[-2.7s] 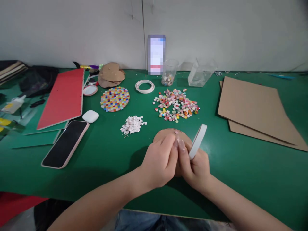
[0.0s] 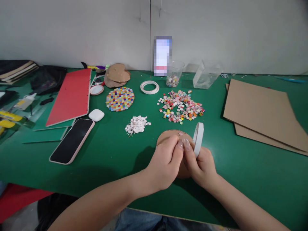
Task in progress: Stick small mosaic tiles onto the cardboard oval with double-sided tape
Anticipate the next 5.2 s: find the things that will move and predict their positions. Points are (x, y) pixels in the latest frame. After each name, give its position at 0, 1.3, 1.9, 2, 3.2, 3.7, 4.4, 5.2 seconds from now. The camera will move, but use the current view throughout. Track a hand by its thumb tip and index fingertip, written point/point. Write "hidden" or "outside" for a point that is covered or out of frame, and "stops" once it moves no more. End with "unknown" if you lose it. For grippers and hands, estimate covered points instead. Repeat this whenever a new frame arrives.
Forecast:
white double-sided tape roll: (198, 141) (201, 141) (204, 141) (207, 142) (214, 149) (213, 148) (207, 146) (207, 141)
left hand: (182, 142)/(180, 155) (182, 142)/(183, 154) (187, 144)/(183, 153) (189, 146)/(185, 155) (184, 147)/(183, 157) (183, 142)/(184, 154) (180, 140)/(183, 152) (183, 138)/(182, 151)
right hand: (183, 144)/(183, 160) (187, 143)/(185, 157) (187, 144)/(184, 154) (192, 145)/(187, 155) (187, 150)/(181, 155) (187, 148)/(183, 159) (186, 146)/(181, 155) (186, 144)/(177, 142)

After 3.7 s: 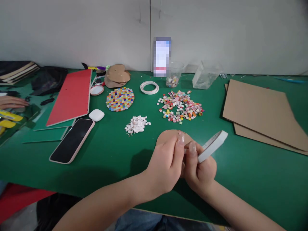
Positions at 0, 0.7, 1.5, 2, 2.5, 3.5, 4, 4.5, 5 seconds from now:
white double-sided tape roll: (212, 147) (206, 145) (207, 140) (208, 137) (203, 136) (199, 138) (197, 139) (199, 135) (209, 129)
left hand: (182, 141)/(183, 153) (180, 139)/(182, 151) (183, 137)/(182, 150) (183, 136)/(185, 148) (184, 136)/(189, 144) (179, 142)/(180, 151) (176, 144)/(174, 153) (176, 147)/(175, 156) (161, 117)/(163, 121)
right hand: (187, 147)/(183, 158) (186, 145)/(181, 154) (186, 143)/(177, 141) (186, 139)/(179, 142) (184, 138)/(178, 144) (182, 142)/(180, 154) (182, 143)/(177, 149) (188, 134)/(187, 148) (198, 125)/(192, 140)

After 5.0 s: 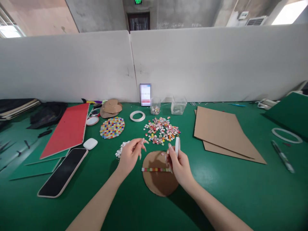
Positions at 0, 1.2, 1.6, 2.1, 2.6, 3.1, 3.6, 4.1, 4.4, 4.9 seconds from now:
white double-sided tape roll: (178, 148) (172, 155) (172, 155) (171, 155) (172, 155) (171, 154) (169, 155) (168, 156) (172, 154) (169, 155)
left hand: (144, 142)/(146, 145) (157, 156)/(163, 162) (159, 157)/(163, 163) (157, 156)/(159, 165) (159, 158)/(163, 163) (157, 156)/(159, 165) (157, 159)/(156, 166) (147, 148)/(146, 157) (155, 153)/(153, 164) (157, 158)/(157, 166)
right hand: (169, 146)/(168, 159) (160, 158)/(156, 164) (161, 156)/(157, 164) (160, 157)/(153, 162) (161, 156)/(155, 161) (159, 157)/(154, 163) (160, 157)/(160, 168) (160, 159)/(162, 171) (161, 157)/(159, 166) (158, 159)/(154, 166)

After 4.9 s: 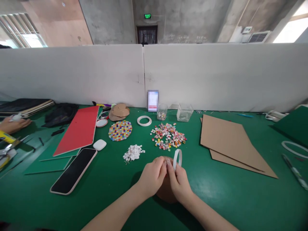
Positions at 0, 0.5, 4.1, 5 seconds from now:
white double-sided tape roll: (178, 160) (186, 153) (191, 150) (191, 150)
left hand: (165, 162)/(166, 171) (147, 143)/(145, 152) (135, 140)/(132, 145) (138, 141)/(129, 148)
right hand: (167, 163)/(162, 170) (176, 154)/(176, 164) (184, 148)/(184, 158) (184, 147)/(185, 159)

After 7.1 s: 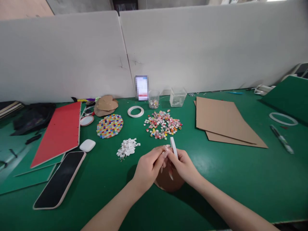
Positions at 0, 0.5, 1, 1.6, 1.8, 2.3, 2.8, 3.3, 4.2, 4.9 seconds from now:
white double-sided tape roll: (174, 150) (168, 152) (166, 158) (163, 159) (164, 159) (164, 160) (168, 152) (169, 148) (162, 158) (163, 159)
left hand: (165, 154)/(170, 150) (146, 139)/(151, 143) (149, 142)/(151, 146) (149, 141)/(153, 146) (151, 141)/(155, 146) (151, 143)/(153, 146) (155, 152)/(160, 142) (151, 146)/(155, 142) (154, 144)/(156, 153) (156, 148)/(156, 152)
right hand: (166, 148)/(165, 164) (167, 155)/(166, 174) (162, 168)/(163, 187) (163, 168)/(166, 189) (163, 168)/(166, 189) (162, 170)/(166, 190) (165, 160)/(168, 176) (169, 153)/(171, 171) (165, 166)/(172, 183) (163, 168)/(172, 183)

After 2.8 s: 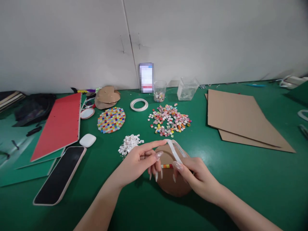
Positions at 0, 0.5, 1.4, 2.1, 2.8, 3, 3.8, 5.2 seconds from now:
white double-sided tape roll: (177, 155) (178, 150) (170, 162) (170, 163) (170, 166) (170, 166) (166, 190) (181, 156)
left hand: (161, 154)/(167, 142) (157, 148)/(162, 143) (161, 145)/(162, 155) (162, 150)/(162, 154) (166, 154)/(160, 157) (165, 154)/(165, 148) (136, 133)/(129, 134) (179, 164)/(176, 177)
right hand: (174, 164)/(176, 182) (178, 157)/(180, 177) (174, 173)/(181, 191) (170, 174)/(180, 190) (169, 177)/(179, 195) (170, 177)/(179, 196) (173, 216)/(179, 223) (184, 149)/(188, 168)

